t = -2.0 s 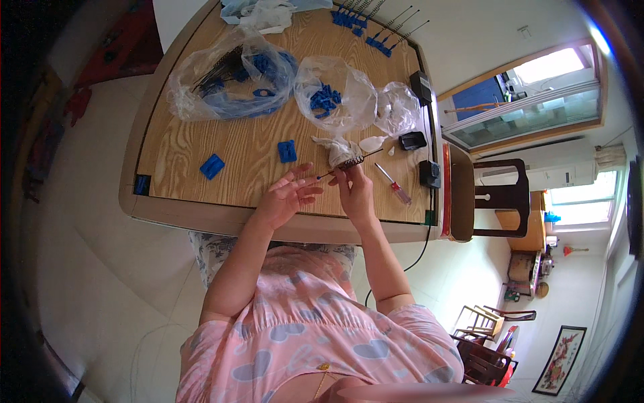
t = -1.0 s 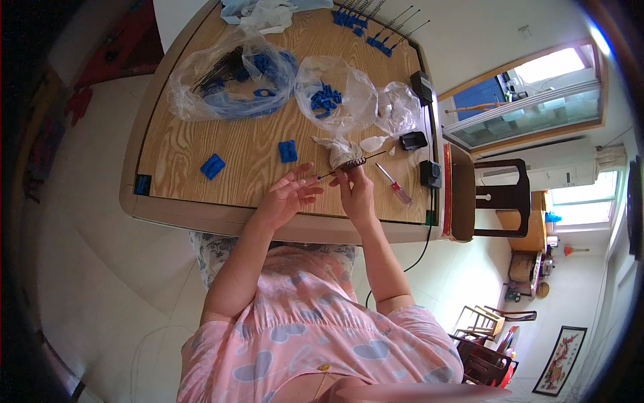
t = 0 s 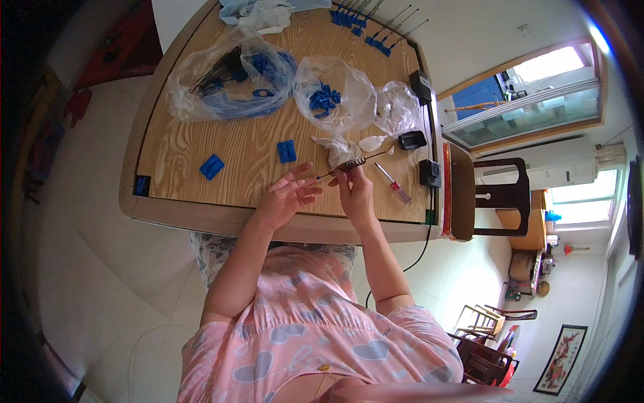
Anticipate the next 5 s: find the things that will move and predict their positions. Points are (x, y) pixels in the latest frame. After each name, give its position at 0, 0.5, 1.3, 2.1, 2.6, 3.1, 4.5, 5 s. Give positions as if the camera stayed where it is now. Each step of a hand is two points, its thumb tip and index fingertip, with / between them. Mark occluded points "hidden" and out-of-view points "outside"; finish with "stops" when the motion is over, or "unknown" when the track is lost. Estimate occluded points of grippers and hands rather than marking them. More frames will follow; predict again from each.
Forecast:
black coiled wire antenna with blue tip: (352, 163) (352, 163) (368, 176) (362, 176) (372, 172) (339, 172) (331, 183) (331, 186)
left hand: (299, 181)/(309, 165) (300, 181)/(309, 166) (300, 180)/(310, 167) (320, 189)/(318, 184) (318, 188)/(317, 180) (292, 176)/(293, 171) (303, 182)/(307, 175) (301, 180)/(300, 166)
right hand: (339, 171)/(339, 167) (339, 171)/(339, 168) (351, 175)/(348, 172) (350, 180)/(348, 176) (357, 175)/(355, 170) (351, 183)/(351, 180) (369, 197)/(370, 191) (368, 185)/(369, 177)

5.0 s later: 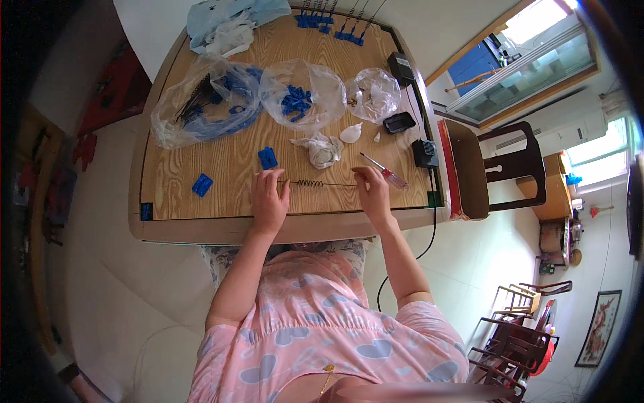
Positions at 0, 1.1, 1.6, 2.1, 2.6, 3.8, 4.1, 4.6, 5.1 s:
crumpled white tissue: (322, 150) (172, 173) (170, 160) stops
blue plastic rectangular base: (202, 184) (202, 184) (203, 184) (151, 175) (164, 180) (196, 182) stops
left hand: (287, 183)/(283, 170) (175, 185)/(167, 182) (205, 181)/(198, 175) (150, 173)/(149, 171) (149, 180)/(154, 174) (185, 184)/(183, 170) (194, 186)/(186, 168) (198, 195)/(184, 176) (200, 197)/(182, 177)
right hand: (356, 176)/(356, 168) (317, 199)/(310, 193) (320, 203)/(315, 198) stops

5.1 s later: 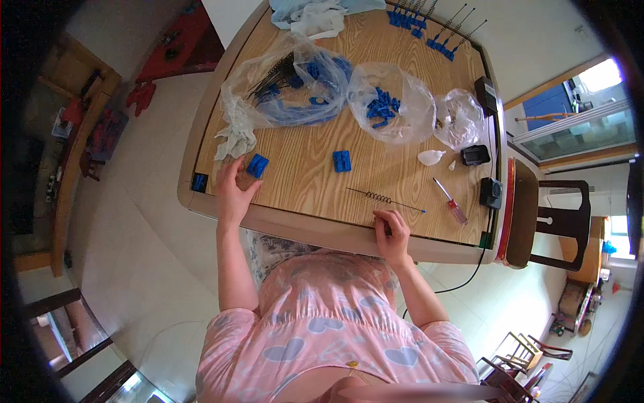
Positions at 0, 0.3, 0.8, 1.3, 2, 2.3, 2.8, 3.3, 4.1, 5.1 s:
black coiled wire antenna with blue tip: (385, 199) (385, 199) (385, 199) (385, 199) (385, 199) (385, 199) (377, 199) (375, 199) (372, 198) (384, 193)
small blue plastic sleeve: hidden hidden hidden hidden (405, 110) (329, 181) (332, 191) (335, 192) (337, 192) (375, 190)
left hand: (260, 181)/(245, 157) (255, 166)/(239, 153) (317, 121)/(316, 117) (380, 97)/(380, 96) (399, 113)/(398, 107) (332, 183)/(328, 176) (331, 194)/(331, 186) (332, 195)/(333, 187) (331, 194)/(332, 188) (341, 177)/(335, 156)
right hand: (380, 219)/(378, 212) (380, 218)/(377, 212) (375, 222)/(374, 214) (371, 224)/(371, 216) (371, 223)/(371, 215) (373, 223)/(374, 215) (370, 200)/(374, 193) unknown

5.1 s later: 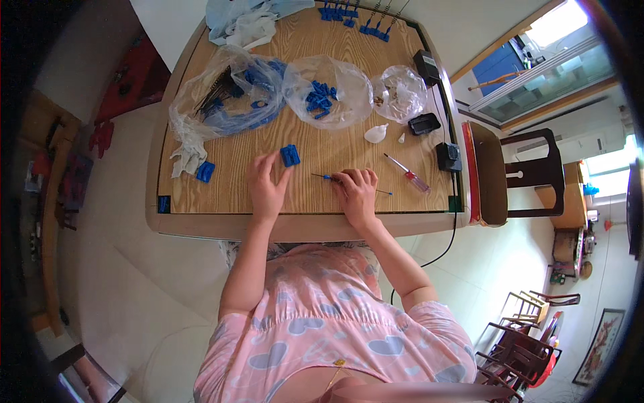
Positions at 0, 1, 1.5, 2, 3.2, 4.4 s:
black coiled wire antenna with blue tip: (342, 181) (356, 185) stops
blue plastic rectangular base: (290, 155) (288, 169) (317, 194) (327, 195) (367, 170) (368, 166)
small white glue bottle: (375, 134) (395, 156) (400, 170) (372, 197) (406, 158) (409, 157)
left hand: (293, 172)/(283, 153) (294, 177)/(292, 165) (325, 204)/(317, 185) (334, 204)/(334, 187) (368, 175)/(370, 162) (370, 174)/(373, 161)
right hand: (335, 185)/(336, 175) (391, 160)/(399, 151) (399, 177)/(404, 167) (374, 203)/(378, 191) (416, 168)/(415, 153) (418, 168)/(415, 153)

